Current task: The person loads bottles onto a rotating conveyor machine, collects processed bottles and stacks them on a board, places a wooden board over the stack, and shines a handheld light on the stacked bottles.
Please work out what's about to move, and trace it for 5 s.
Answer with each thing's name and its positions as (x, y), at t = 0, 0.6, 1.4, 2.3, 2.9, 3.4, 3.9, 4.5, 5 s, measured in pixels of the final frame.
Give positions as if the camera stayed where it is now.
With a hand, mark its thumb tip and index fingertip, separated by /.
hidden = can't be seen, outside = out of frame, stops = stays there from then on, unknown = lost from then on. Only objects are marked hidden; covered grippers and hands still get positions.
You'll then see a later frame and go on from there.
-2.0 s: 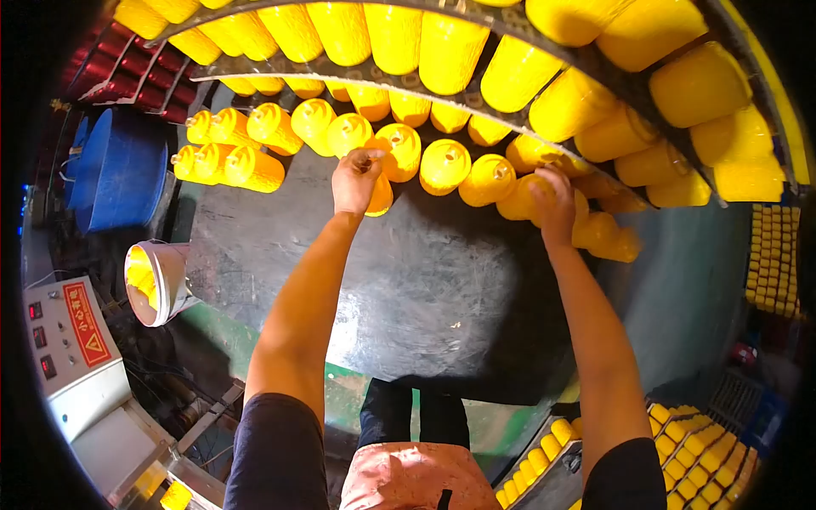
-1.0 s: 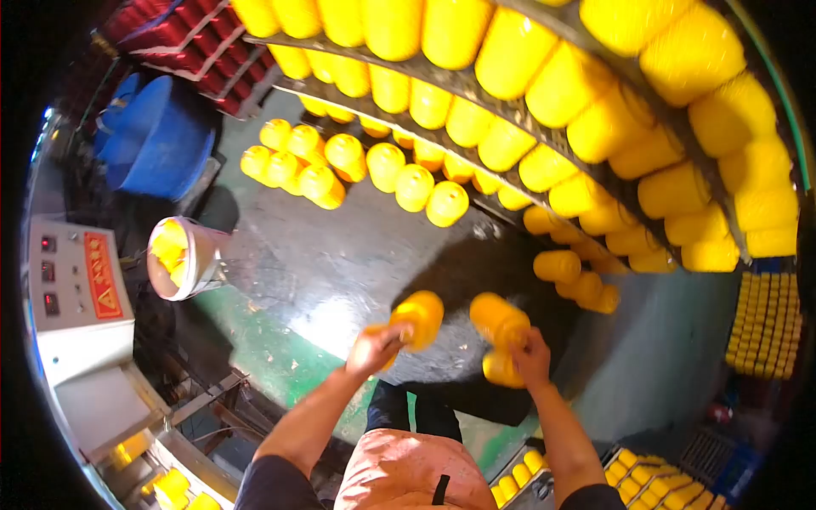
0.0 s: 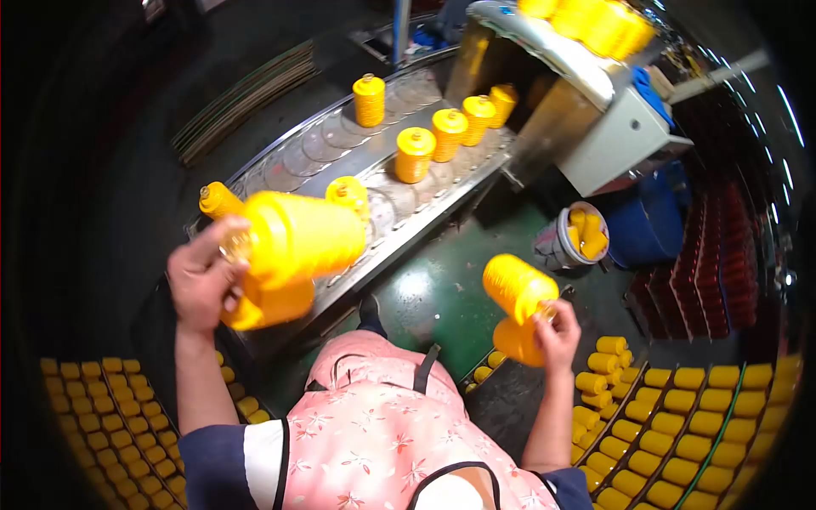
yellow textured bottle: (270, 303) (243, 194) (256, 224) (244, 210) stops
yellow textured bottle: (300, 238) (278, 156) (284, 192) (281, 185) stops
yellow textured bottle: (520, 340) (363, 99) (350, 138) (370, 102) (381, 109) (472, 159) (462, 120) (462, 120) hidden
yellow textured bottle: (519, 287) (327, 109) (319, 155) (316, 148) (316, 148) (316, 148) (314, 163) (335, 129) (339, 135)
left hand: (243, 257)/(243, 221) (269, 160)/(275, 146) (276, 202)/(276, 181) (268, 176)/(277, 165) (339, 152)/(351, 138) (254, 219)/(262, 210) (252, 224)/(260, 214) (295, 177)/(344, 184) (326, 215)/(317, 175)
right hand: (535, 318)/(544, 306) (349, 102)/(341, 91) (337, 155)/(327, 148) (411, 69)/(396, 71) (427, 79)/(399, 88) (488, 145)/(490, 139) (323, 177)/(324, 155) (383, 100)/(357, 110) (392, 125)/(378, 129)

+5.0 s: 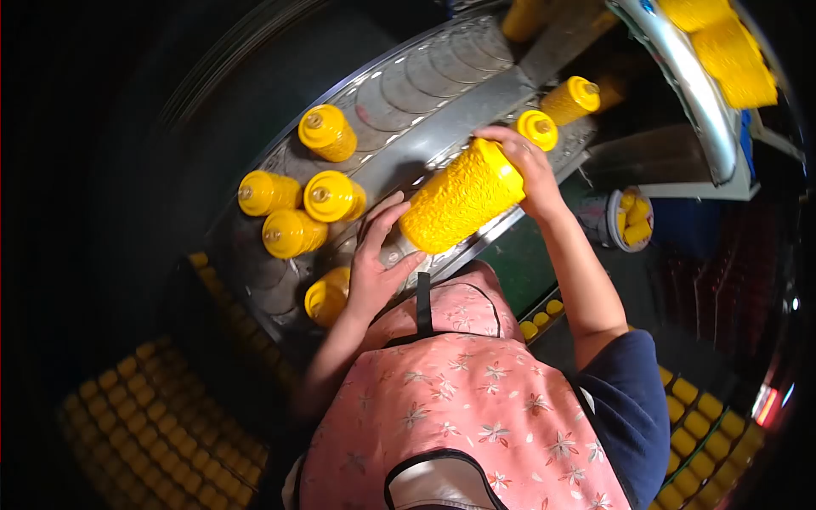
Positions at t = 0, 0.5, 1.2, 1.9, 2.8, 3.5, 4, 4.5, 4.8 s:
yellow textured bottle: (293, 233) (293, 233) (293, 233) (293, 233) (317, 235) (378, 207) (269, 236) (329, 119) (329, 119)
yellow textured bottle: (334, 198) (334, 198) (380, 182) (394, 164) (398, 149) (398, 149) (422, 146) (507, 61) (633, 106)
yellow textured bottle: (462, 195) (477, 184) (566, 102) (566, 102) hidden hidden hidden hidden hidden
left hand: (419, 254)/(404, 205) (305, 287)/(302, 273) (314, 247)/(359, 233) (301, 239)/(301, 226) (246, 208)/(270, 203) (307, 155)/(332, 157) (204, 204)/(228, 203) (270, 269)/(262, 254) (317, 259)/(294, 237)
right hand: (506, 144)/(478, 137) (479, 167)/(491, 135) (403, 99)/(377, 111) (426, 92)/(406, 97) (351, 288)/(336, 220) (420, 195)/(365, 224) (418, 137)/(427, 108) (547, 6)/(525, 13) (684, 56)/(650, 43)

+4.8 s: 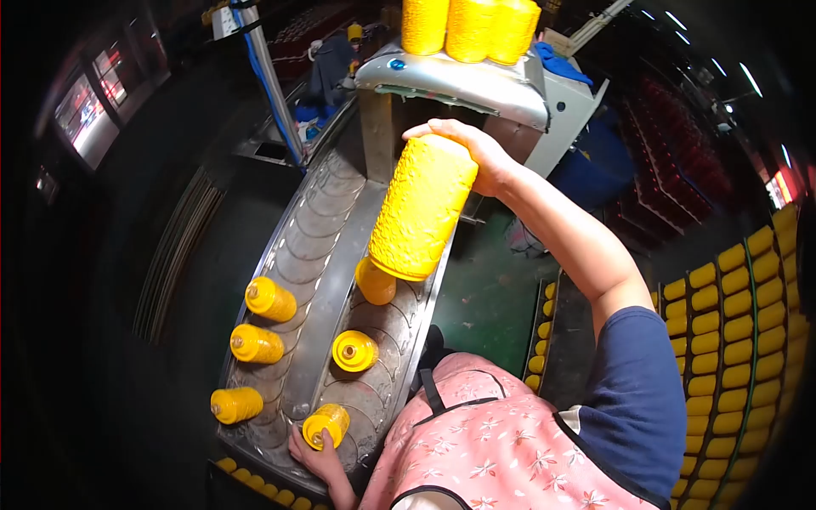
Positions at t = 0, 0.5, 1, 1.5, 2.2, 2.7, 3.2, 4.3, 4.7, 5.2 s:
yellow textured bottle: (422, 207) (547, 206) (614, 83) (585, 50) (593, 61) stops
yellow textured bottle: hidden hidden hidden hidden (641, 309) (641, 309) (643, 314) (645, 326) (622, 329) (542, 430)
yellow textured bottle: hidden hidden hidden hidden hidden (665, 339) (665, 339) (662, 336) (636, 326) (550, 376)
yellow textured bottle: hidden hidden hidden hidden hidden (655, 375) (655, 375) (648, 366) (644, 403) (630, 429)
yellow textured bottle: hidden hidden hidden hidden hidden (658, 357) (658, 357) (659, 356) (649, 381) (622, 400)
left hand: (319, 435)/(294, 427) (542, 272)/(507, 214) (592, 130)/(561, 92) (489, 121)/(473, 110) (615, 200)/(612, 200) (665, 329)/(661, 329) (664, 315)/(665, 312) (662, 340)/(664, 336) (641, 326)/(642, 323) (561, 405)/(558, 395)
right hand: (432, 123)/(407, 140) (559, 142)/(531, 152) (627, 87)/(615, 68) (579, 44)/(597, 42) (609, 294)/(610, 295) (638, 403)/(634, 404) (619, 407)/(618, 408) (660, 359)/(661, 360) (654, 388)/(654, 386) (628, 409)/(630, 402)

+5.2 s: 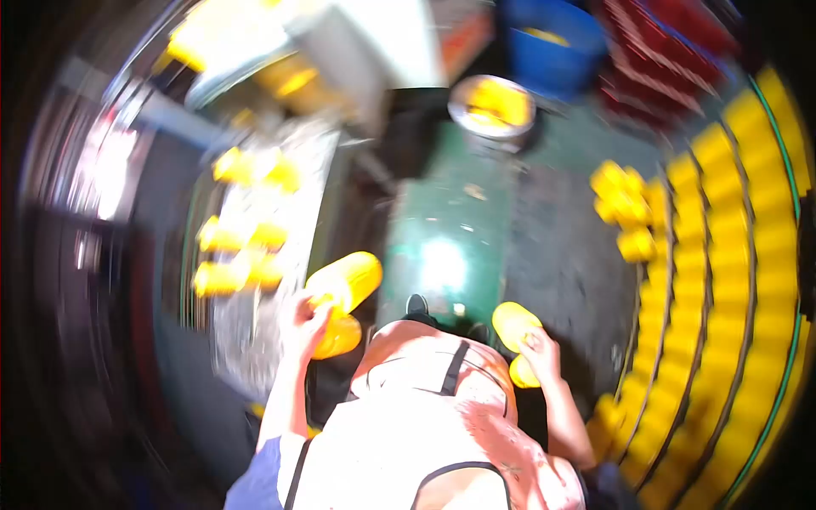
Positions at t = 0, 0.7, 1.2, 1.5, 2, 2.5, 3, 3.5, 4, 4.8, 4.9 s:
yellow textured bottle: (335, 335) (218, 344) (220, 325) (209, 317) stops
yellow textured bottle: (344, 282) (221, 314) (231, 298) (229, 293) (229, 293) (229, 293) (229, 293) (229, 293) (229, 293) (223, 289) (215, 283)
yellow textured bottle: (525, 371) (269, 289) (252, 270) (219, 251) (224, 254) (227, 225) (262, 190) (262, 184) stops
yellow textured bottle: (516, 326) (243, 278) (231, 272) (225, 259) (225, 259) (225, 259) (227, 267) (222, 258) (216, 255) (235, 226) (235, 226)
left hand: (325, 309)/(315, 298) (213, 320)/(209, 316) (220, 299)/(218, 297) (206, 310)/(205, 308) (209, 281)/(227, 267) (210, 278)/(214, 272) (230, 267)/(219, 265) (199, 252)/(208, 251) (188, 243)/(203, 235) (208, 285)/(208, 279) (194, 280)/(199, 278)
right hand: (521, 341)/(525, 332) (246, 277)/(245, 270) (228, 270)/(228, 264) (197, 219)/(200, 219) (201, 205)/(202, 210) (215, 196)/(218, 199) (252, 182)/(259, 169) (216, 256)/(225, 246) (212, 263)/(213, 235) (272, 222)/(267, 192) (242, 231)/(235, 202)

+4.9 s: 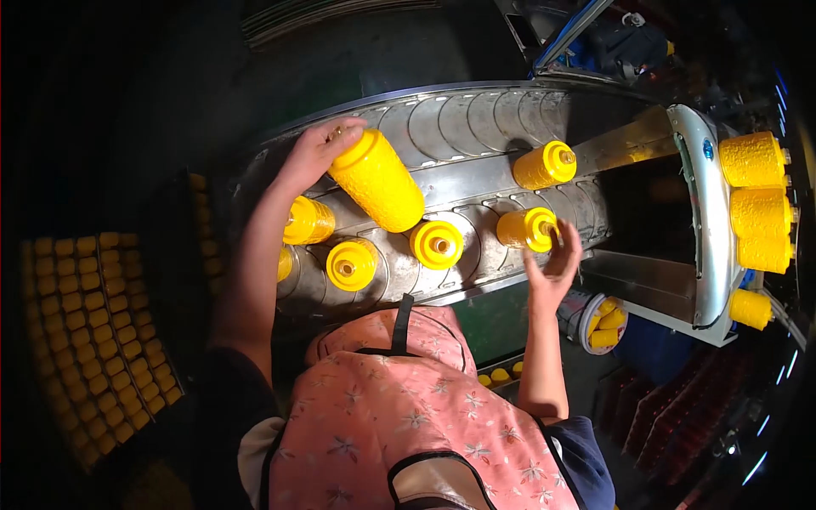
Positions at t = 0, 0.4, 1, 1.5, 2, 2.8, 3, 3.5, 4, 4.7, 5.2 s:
yellow textured bottle: (307, 221) (307, 221) (307, 221) (307, 221) (302, 223) (399, 266) (476, 292) (495, 267) (506, 173) (568, 193) hidden
yellow textured bottle: (376, 178) (406, 187) (424, 144) (414, 120) (559, 117) (559, 117) (559, 117) (559, 117) hidden hidden hidden
left hand: (358, 133)/(363, 128) (388, 112)/(376, 125) (412, 72)/(405, 93) (418, 103)/(410, 85) (291, 237)/(302, 198) (366, 200)/(400, 198) (471, 212)/(494, 214) (536, 200)/(539, 215) (537, 137)/(533, 140) (581, 175)/(576, 148) (503, 489)/(502, 484)
right hand: (521, 253)/(566, 224) (445, 229)/(423, 200) (479, 171)/(432, 173) (500, 225)/(479, 220) (496, 248)/(486, 239) (405, 322)/(447, 267) (467, 349)/(523, 298) (484, 320)/(518, 270) (511, 250)/(539, 234) (505, 428)/(506, 428) (450, 505)/(447, 503)

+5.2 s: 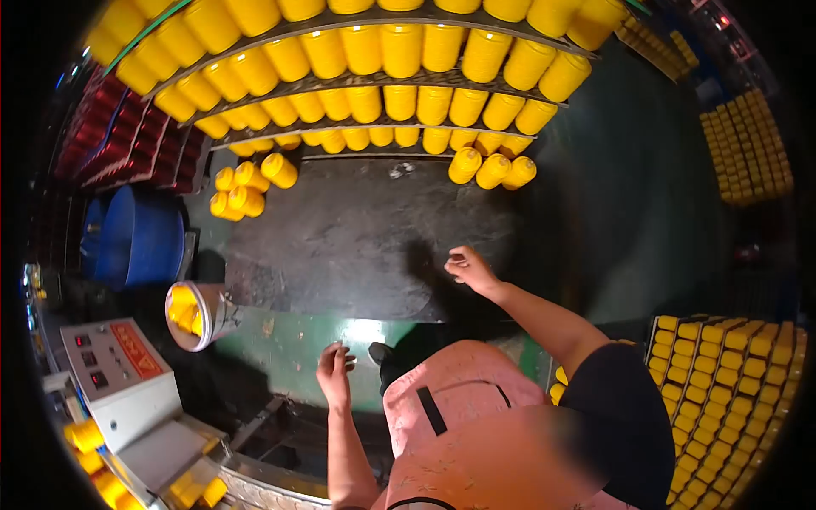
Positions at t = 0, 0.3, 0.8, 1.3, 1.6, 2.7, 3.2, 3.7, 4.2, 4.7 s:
yellow textured bottle: (465, 164) (465, 164) (487, 175) (395, 237) (300, 258) (315, 313) (368, 495) outside outside outside
yellow textured bottle: (493, 171) (493, 171) (502, 176) (538, 184) (533, 191) (433, 280) (375, 315) (351, 437) outside outside
yellow textured bottle: (518, 173) (518, 173) (518, 173) (540, 221) (534, 229) (444, 318) (426, 322) (375, 419) outside outside
yellow textured bottle: (279, 170) (279, 170) (279, 170) (279, 170) (279, 170) (268, 269) (308, 497) outside outside outside
left hand: (340, 351)/(341, 345) (427, 191)/(424, 188) (494, 145)/(493, 139) (378, 191)/(375, 188) (282, 211)/(274, 211) (237, 295)/(230, 291) outside outside outside outside
right hand: (445, 266)/(450, 255) (505, 178)/(514, 170) (501, 148)/(506, 143) (533, 171)/(540, 167) (525, 182)/(531, 179) (398, 295)/(402, 282) (376, 383)/(364, 378) (357, 504)/(348, 505) outside outside

